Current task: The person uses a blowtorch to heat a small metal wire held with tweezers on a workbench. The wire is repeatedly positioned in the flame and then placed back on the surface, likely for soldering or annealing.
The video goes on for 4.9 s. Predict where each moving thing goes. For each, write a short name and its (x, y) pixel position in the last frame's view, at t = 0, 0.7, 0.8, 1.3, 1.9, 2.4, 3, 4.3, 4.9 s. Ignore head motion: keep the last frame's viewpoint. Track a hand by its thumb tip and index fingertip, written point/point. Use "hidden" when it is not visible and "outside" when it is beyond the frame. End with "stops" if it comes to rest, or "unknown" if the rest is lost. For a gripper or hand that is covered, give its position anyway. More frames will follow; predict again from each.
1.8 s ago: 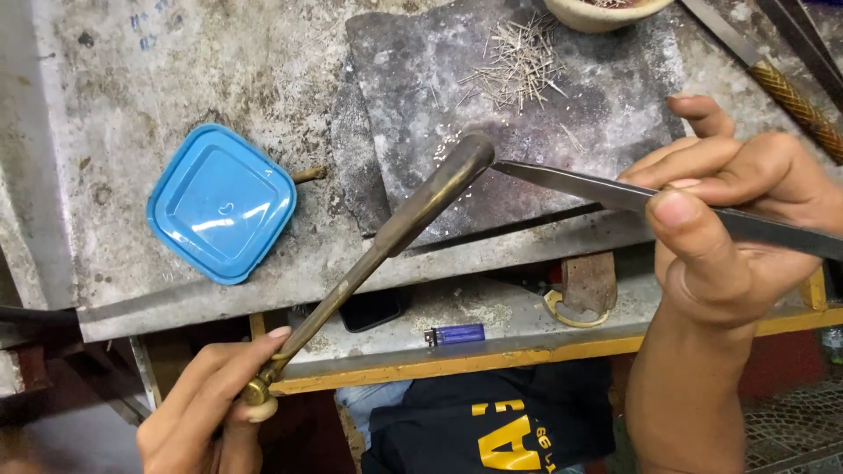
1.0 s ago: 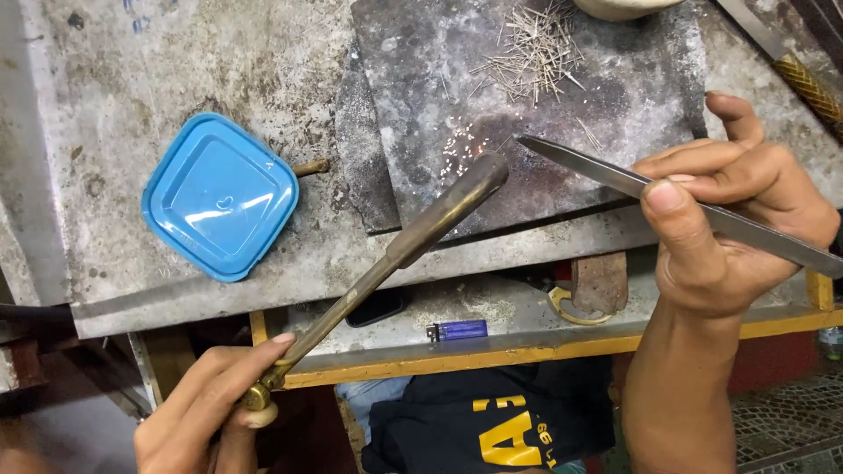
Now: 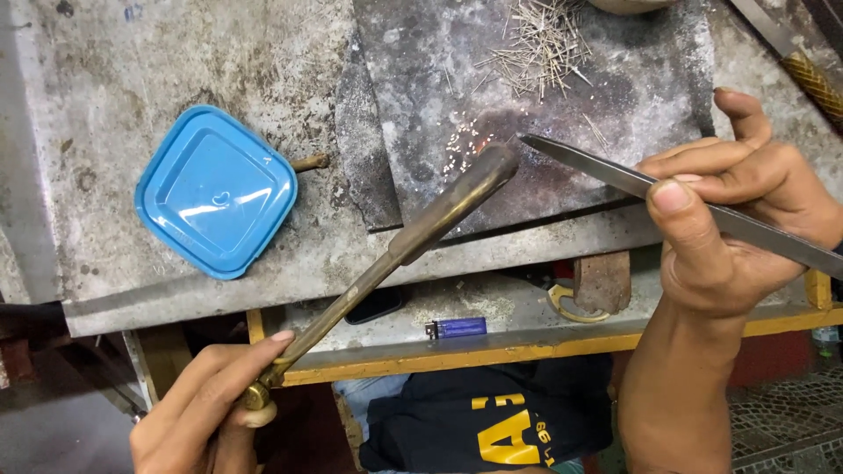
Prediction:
brass blowtorch: (389, 261) (332, 241) (329, 242) (338, 241) (331, 244) (330, 243) (398, 264) (384, 254) (381, 250)
long steel tweezers: (685, 201) outside outside (771, 206) (739, 214) (690, 274) (727, 264) (678, 205) (672, 205)
small metal wire: (595, 129) (595, 129) (595, 129) (596, 126) (529, 172) (529, 172) (538, 157) (508, 126) (505, 126)
left hand: (252, 383)/(285, 340) (208, 393)/(241, 343) (207, 392)/(238, 344) (210, 395)/(244, 345) (209, 400)/(239, 350) (210, 399)/(238, 349) (264, 389)/(295, 340) (259, 393)/(284, 332) (254, 368)/(283, 332)
right hand: (664, 176)/(691, 199) outside/(813, 25) (837, 23)/(829, 33) (716, 180)/(778, 199) (698, 206)/(759, 218) (621, 231)/(674, 260) (717, 240)/(752, 268) (657, 177)/(686, 200) (651, 181)/(683, 201)

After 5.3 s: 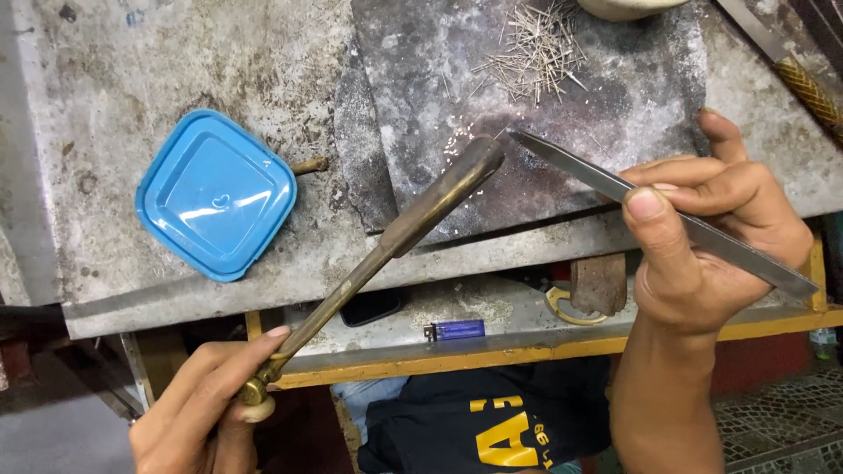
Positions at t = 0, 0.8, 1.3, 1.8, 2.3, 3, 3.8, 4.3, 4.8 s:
brass blowtorch: (378, 254) (332, 243) (359, 259) (387, 261) (381, 253) (384, 247) (380, 240) (350, 239) (360, 236)
long steel tweezers: (663, 211) (775, 146) (716, 252) (696, 250) (659, 203) (656, 201) (669, 197) (824, 94) (751, 230)
small metal wire: hidden (554, 163) (554, 163) (512, 174) (502, 118) (500, 121) (509, 114) hidden hidden
left hand: (254, 391)/(281, 334) (215, 394)/(240, 344) (239, 401)/(264, 343) (265, 408)/(286, 336) (262, 390)/(284, 331) (265, 389)/(285, 325) (257, 380)/(280, 324) (237, 386)/(257, 330) (243, 389)/(267, 328)
right hand: (643, 186)/(673, 206) (727, 136)/(770, 137) (656, 224)/(712, 249) (677, 228)/(715, 246) (640, 175)/(668, 199) (634, 175)/(667, 200) (658, 172)/(683, 193) (793, 62)/(821, 75) (705, 209)/(756, 230)

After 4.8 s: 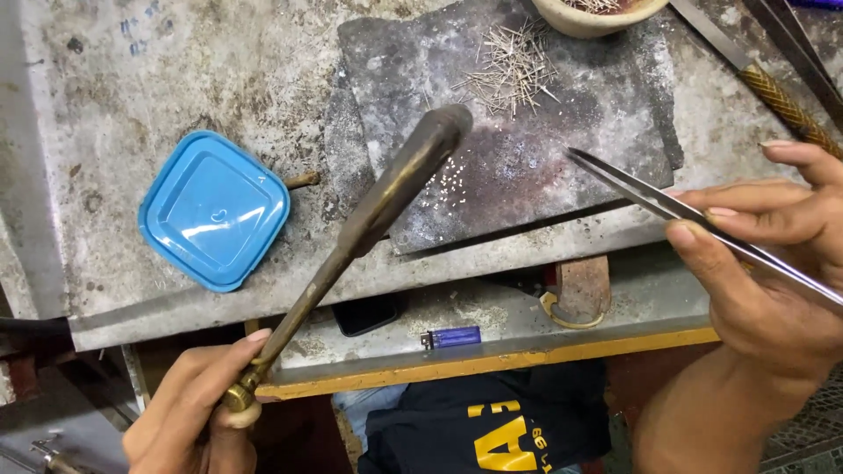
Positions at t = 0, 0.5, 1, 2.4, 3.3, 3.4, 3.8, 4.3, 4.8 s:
brass blowtorch: (348, 246) (390, 266) (360, 261) (368, 256) (372, 254) (371, 253) (368, 253) (371, 253) (357, 247)
long steel tweezers: (711, 229) (681, 248) (644, 211) (644, 230) (637, 204) (635, 204) (630, 202) (627, 204) (697, 182)
small metal wire: hidden hidden (497, 132) hidden (487, 128) (485, 129) (481, 128) (480, 130) hidden
left hand: (238, 392)/(261, 335) (277, 402)/(294, 333) (249, 400)/(275, 337) (262, 389)/(284, 326) (263, 377)/(286, 320) (261, 375)/(286, 318) (262, 372)/(284, 320) (262, 371)/(285, 320) (234, 375)/(266, 329)
right hand: (670, 211)/(716, 229) (668, 229)/(699, 245) (632, 184)/(655, 207) (622, 222)/(664, 230) (617, 180)/(647, 201) (615, 179)/(646, 199) (608, 180)/(639, 200) (606, 180)/(639, 203) (697, 147)/(712, 166)

